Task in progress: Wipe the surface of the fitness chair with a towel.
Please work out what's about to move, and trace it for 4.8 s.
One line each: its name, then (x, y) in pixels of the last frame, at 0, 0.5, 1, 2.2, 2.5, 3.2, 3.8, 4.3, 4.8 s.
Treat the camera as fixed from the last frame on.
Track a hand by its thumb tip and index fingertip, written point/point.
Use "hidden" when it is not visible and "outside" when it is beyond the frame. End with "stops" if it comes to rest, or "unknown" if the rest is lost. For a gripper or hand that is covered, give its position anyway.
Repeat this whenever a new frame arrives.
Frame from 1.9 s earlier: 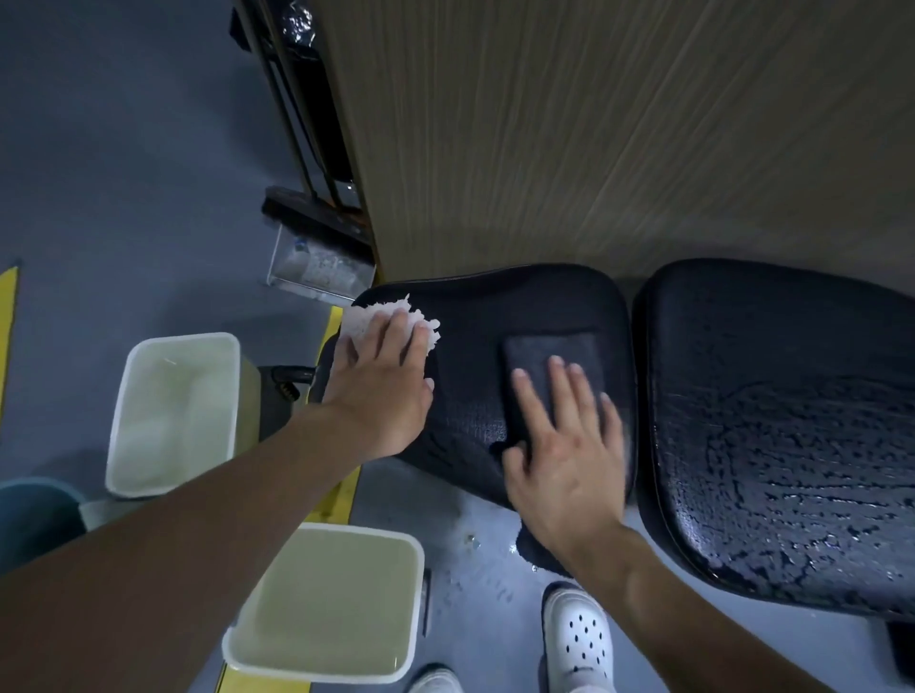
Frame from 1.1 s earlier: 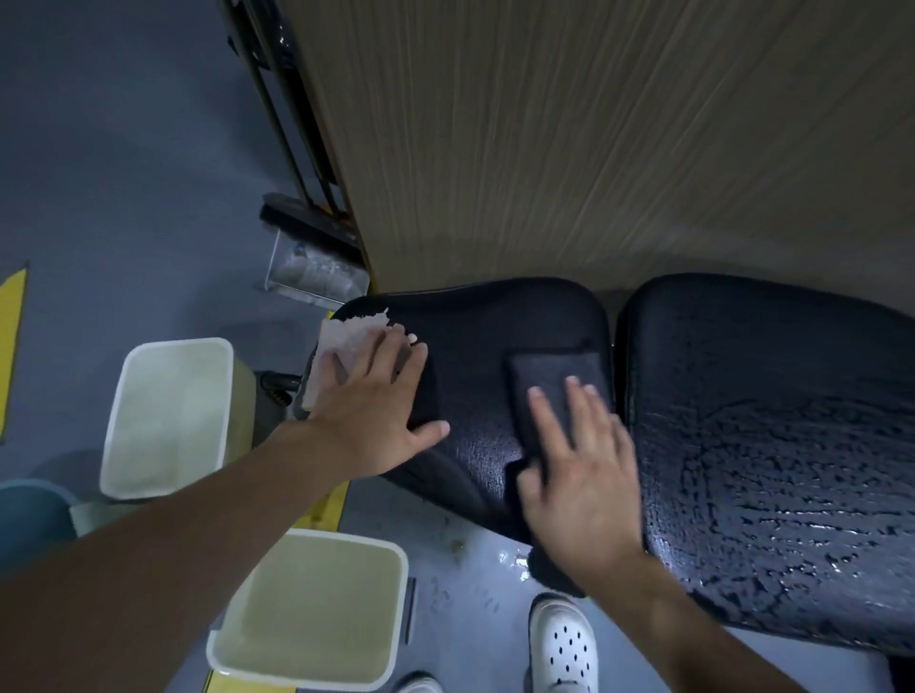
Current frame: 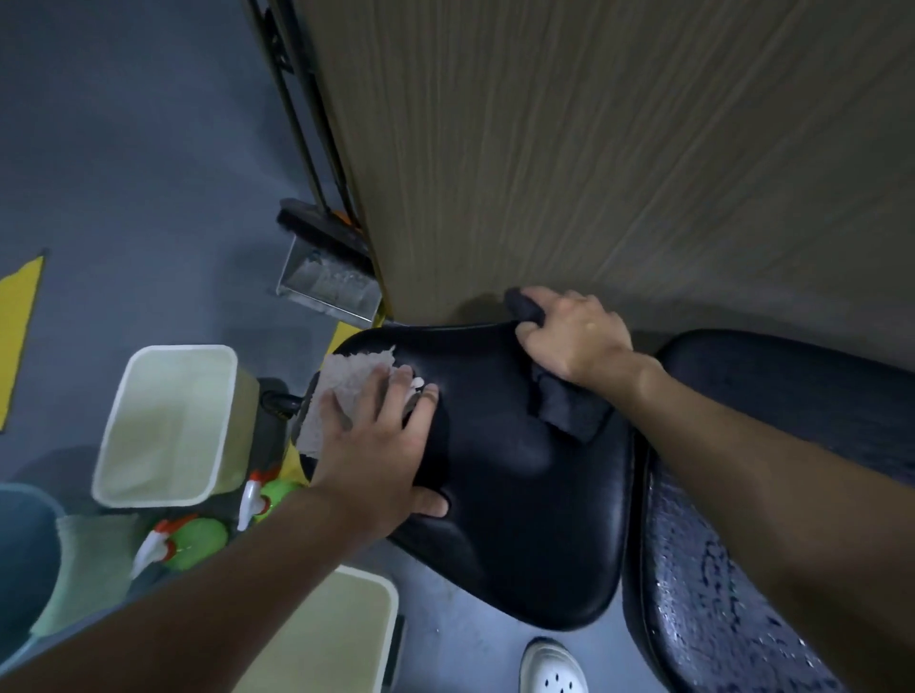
dark gray towel: (563, 372) (589, 519) (477, 569) (722, 608) (716, 588) (792, 608) (716, 606) (708, 488) (715, 526)
left hand: (452, 496)/(428, 377) (457, 502)/(446, 398) (444, 433)/(434, 417) (617, 488)/(626, 445) (621, 517)/(626, 445) (603, 490)/(619, 418) (578, 471)/(608, 424) (609, 482)/(624, 440) (600, 491)/(618, 440)
right hand: (524, 321)/(523, 289) (559, 490)/(613, 420) (416, 608)/(441, 525) (696, 617)/(710, 512) (677, 578)/(704, 481) (761, 537)/(812, 539) (657, 637)/(644, 543) (649, 506)/(652, 434) (666, 535)/(673, 455)

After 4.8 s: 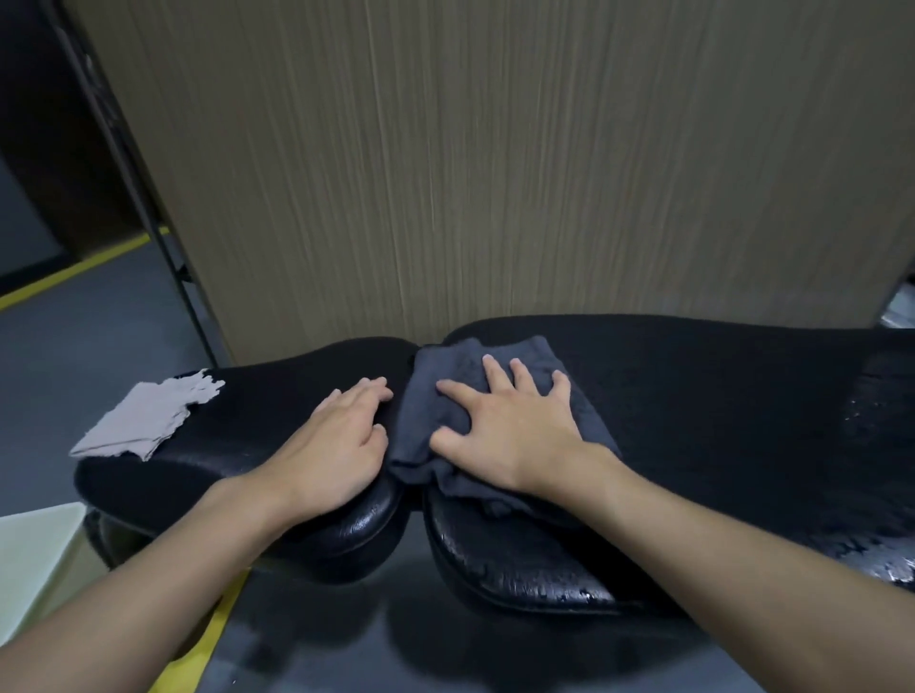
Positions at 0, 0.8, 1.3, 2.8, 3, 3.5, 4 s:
dark gray towel: (493, 426) (541, 498) (549, 377) (589, 342) (608, 379) (694, 473) (638, 336)
left hand: (378, 417)/(392, 378) (377, 424)/(400, 381) (479, 480)/(453, 404) (540, 471)/(502, 400) (543, 468)/(504, 399) (566, 450)/(547, 404) (621, 482)/(574, 406)
right hand: (434, 429)/(440, 376) (480, 511)/(468, 441) (507, 377)/(505, 345) (558, 329)/(557, 312) (575, 377)/(563, 349) (655, 473)/(606, 410) (610, 323)/(607, 308)

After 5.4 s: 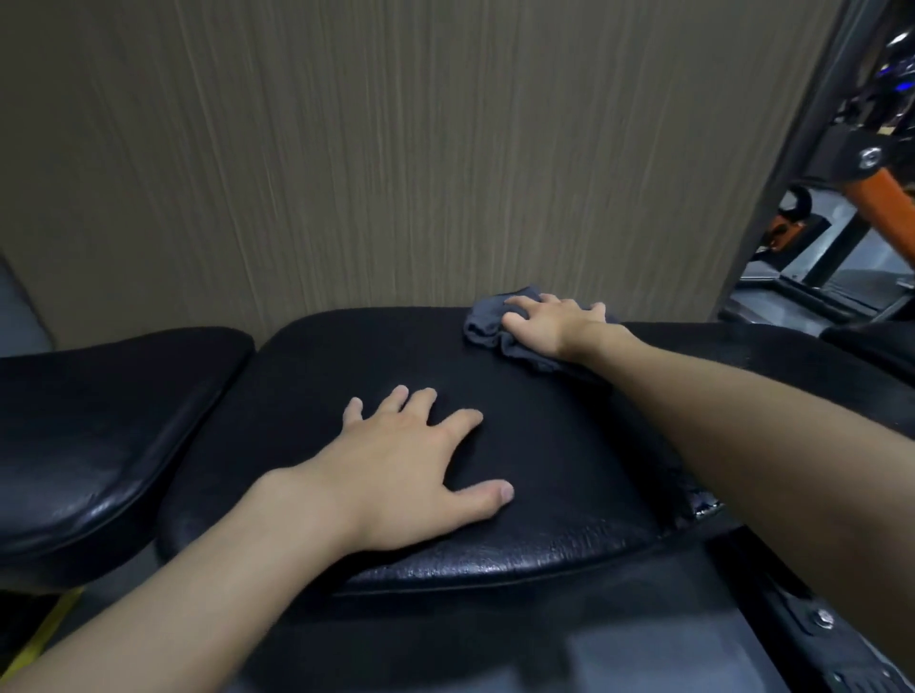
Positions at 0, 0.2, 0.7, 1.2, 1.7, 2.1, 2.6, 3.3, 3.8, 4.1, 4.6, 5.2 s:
dark gray towel: (535, 333) (548, 355) (632, 475) (594, 347) (654, 394) (701, 429) (620, 346) (747, 448) (643, 345) (674, 365) (751, 405) (748, 382)
left hand: (505, 491)/(479, 409) (510, 494)/(482, 412) (503, 493)/(478, 411) (589, 458)/(553, 396) (604, 448)/(544, 393) (574, 435)/(555, 377) (577, 437)/(553, 379) (589, 421)/(568, 378) (647, 451)/(588, 378) (646, 447)/(587, 377) (667, 421)/(633, 371) (717, 452)/(637, 377)
right hand: (509, 315)/(509, 302) (517, 350)/(509, 327) (604, 472)/(555, 409) (569, 332)/(556, 314) (625, 389)/(582, 354) (676, 430)/(615, 379) (593, 331)/(579, 314) (723, 448)/(655, 392) (619, 327)/(609, 312) (650, 356)/(628, 333) (722, 393)/(673, 357) (715, 372)/(685, 344)

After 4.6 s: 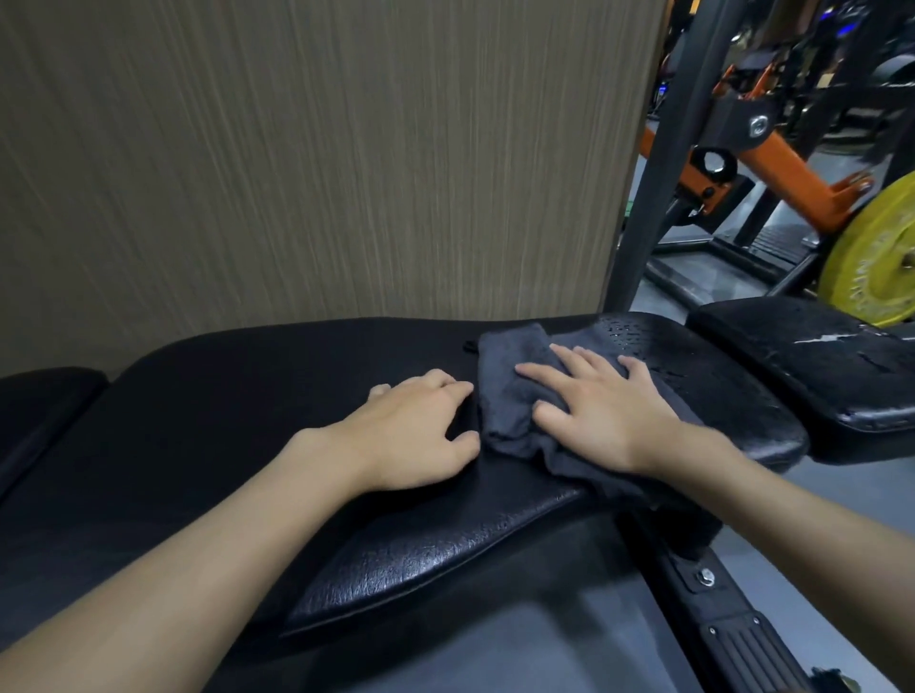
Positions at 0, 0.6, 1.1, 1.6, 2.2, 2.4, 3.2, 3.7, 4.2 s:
dark gray towel: (575, 407) (589, 379) (624, 382) (611, 348) (665, 367) (635, 334) (674, 364) (573, 337) (349, 343)
left hand: (486, 433)/(473, 379) (523, 463)/(480, 384) (566, 456)/(522, 380) (574, 461)/(527, 378) (599, 457)/(562, 371) (595, 456)/(559, 372) (546, 426)/(524, 368) (388, 430)/(378, 377) (171, 476)/(181, 416)
right hand: (538, 401)/(517, 360) (553, 373)/(538, 343) (592, 378)/(565, 344) (585, 340)/(572, 319) (638, 359)/(614, 330) (615, 317)/(604, 301) (651, 352)/(635, 326) (541, 320)/(544, 311) (304, 340)/(315, 320)

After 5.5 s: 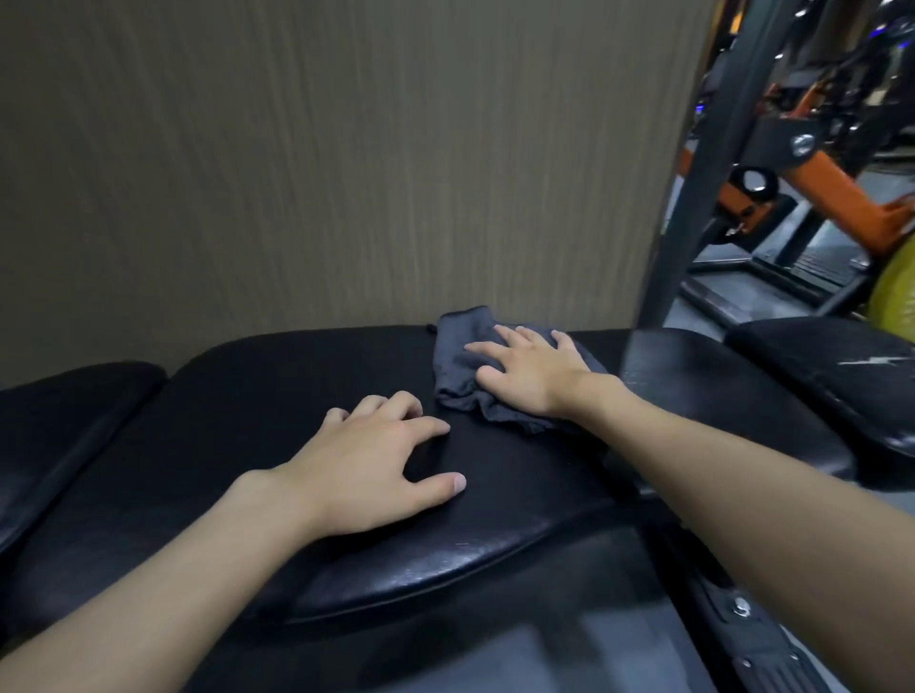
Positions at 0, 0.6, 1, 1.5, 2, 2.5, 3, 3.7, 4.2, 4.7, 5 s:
dark gray towel: (512, 370) (717, 375) (741, 417) (494, 423) (258, 440) (208, 507) (568, 442) (726, 446) (304, 558) (180, 585) (357, 578)
left hand: (467, 476)/(454, 421) (640, 475)/(596, 416) (555, 487)/(546, 432) (287, 529)/(318, 468) (62, 578)/(110, 507) (48, 668)/(47, 552) (436, 529)/(444, 473) (431, 486)/(461, 456) (135, 510)/(179, 502) (20, 532)/(82, 476) (147, 519)/(200, 494)
right hand: (482, 367)/(466, 344) (696, 369)/(677, 342) (697, 397)/(686, 366) (449, 414)/(461, 379) (198, 445)/(231, 401) (145, 524)/(149, 471) (528, 439)/(511, 399) (677, 429)/(672, 395) (211, 575)/(248, 489) (108, 688)/(116, 582) (280, 651)/(306, 557)

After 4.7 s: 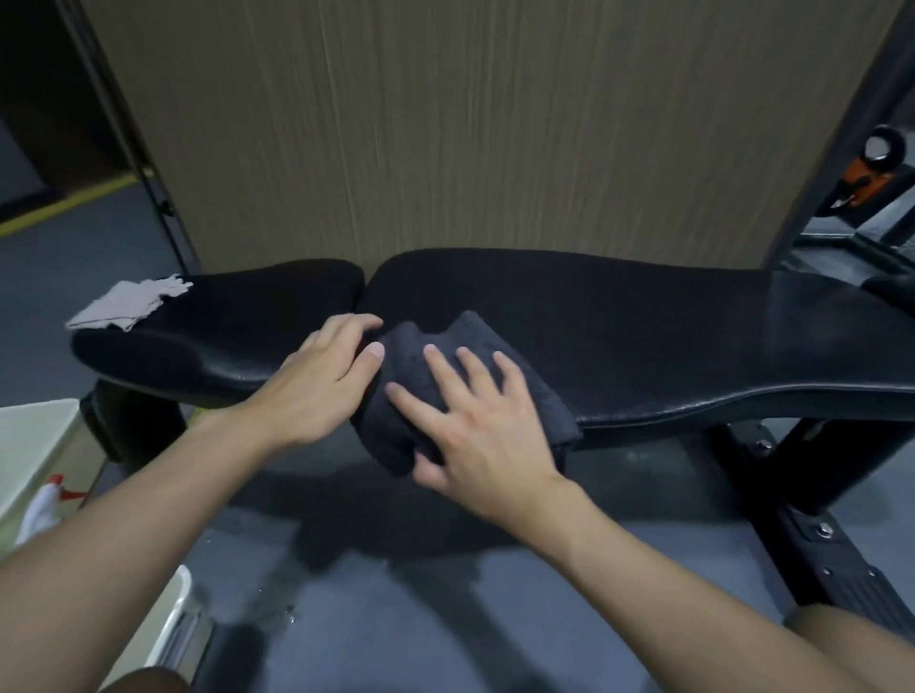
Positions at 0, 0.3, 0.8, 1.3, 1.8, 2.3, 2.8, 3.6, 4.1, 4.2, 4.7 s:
dark gray towel: (457, 400) (589, 409) (624, 408) (625, 411) (715, 393) (896, 378) (911, 366) (836, 300) (784, 284) (717, 285) (682, 286)
left hand: (381, 340)/(384, 319) (452, 346)/(461, 343) (501, 330)/(500, 343) (556, 347)/(539, 359) (621, 370)/(613, 334) (743, 362)/(733, 323) (761, 368)/(772, 308) (748, 313)/(696, 264) (678, 289)/(625, 249) (656, 287)/(605, 248) (595, 286)/(557, 247)
right hand: (422, 454)/(411, 393) (533, 450)/(543, 395) (583, 424)/(597, 386) (587, 423)/(594, 388) (685, 394)/(685, 370) (855, 361)/outside (858, 334)/(910, 318) (789, 276)/(806, 270) (721, 254)/(720, 273) (668, 257)/(663, 260) (634, 257)/(641, 265)

